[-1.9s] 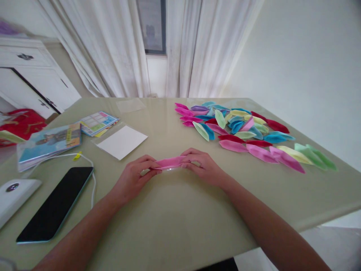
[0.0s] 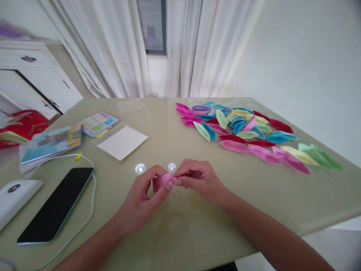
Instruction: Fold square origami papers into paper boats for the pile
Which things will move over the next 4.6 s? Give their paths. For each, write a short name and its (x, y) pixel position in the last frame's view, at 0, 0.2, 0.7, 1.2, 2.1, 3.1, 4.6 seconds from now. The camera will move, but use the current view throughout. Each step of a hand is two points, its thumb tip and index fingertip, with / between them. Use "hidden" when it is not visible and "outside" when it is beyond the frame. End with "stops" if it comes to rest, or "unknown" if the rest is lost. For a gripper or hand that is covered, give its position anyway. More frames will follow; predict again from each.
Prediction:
pink origami paper boat: (165, 180) (168, 179) (169, 176) (172, 175) (167, 171) (171, 170) (173, 175)
left hand: (170, 180)/(168, 186) (169, 180)/(171, 180) (169, 180)/(175, 171) (172, 179)/(172, 180) (170, 180)/(170, 179) (169, 180)/(171, 176) (168, 181)/(174, 178)
right hand: (174, 183)/(174, 178) (173, 180)/(172, 177) (172, 179)/(170, 174) (174, 177)/(171, 171) (175, 177)/(171, 175) (174, 180)/(172, 179) (174, 180)/(171, 180)

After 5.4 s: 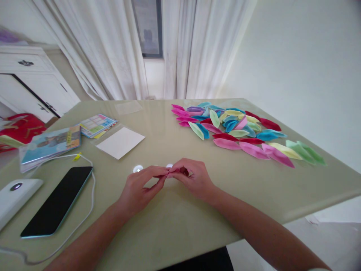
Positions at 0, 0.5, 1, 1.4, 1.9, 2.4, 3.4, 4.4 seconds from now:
pink origami paper boat: (171, 172) (173, 162) (167, 164) (164, 170) (162, 170) (170, 164) (166, 174) (164, 163)
left hand: (164, 176)/(170, 173) (157, 162)/(157, 156) (161, 169)/(161, 167) (164, 173)/(167, 171) (163, 173)/(164, 169) (162, 171)/(159, 164) (163, 185)/(157, 181) (159, 165)/(161, 164)
right hand: (167, 175)/(169, 174) (174, 165)/(173, 158) (173, 170)/(172, 167) (172, 170)/(170, 171) (173, 168)/(176, 166) (174, 165)/(176, 160) (173, 170)/(177, 174) (176, 156)/(175, 153)

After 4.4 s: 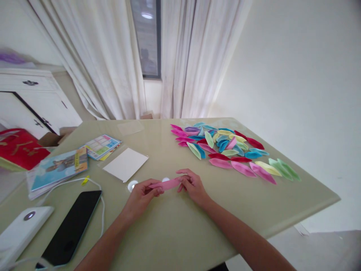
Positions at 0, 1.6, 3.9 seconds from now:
blue pack of origami paper: (59, 169) (59, 169) (140, 178)
left hand: (164, 188)/(164, 185) (168, 197)/(175, 192) unknown
right hand: (178, 178)/(176, 174) (195, 137)/(194, 131) (153, 172)/(152, 165)

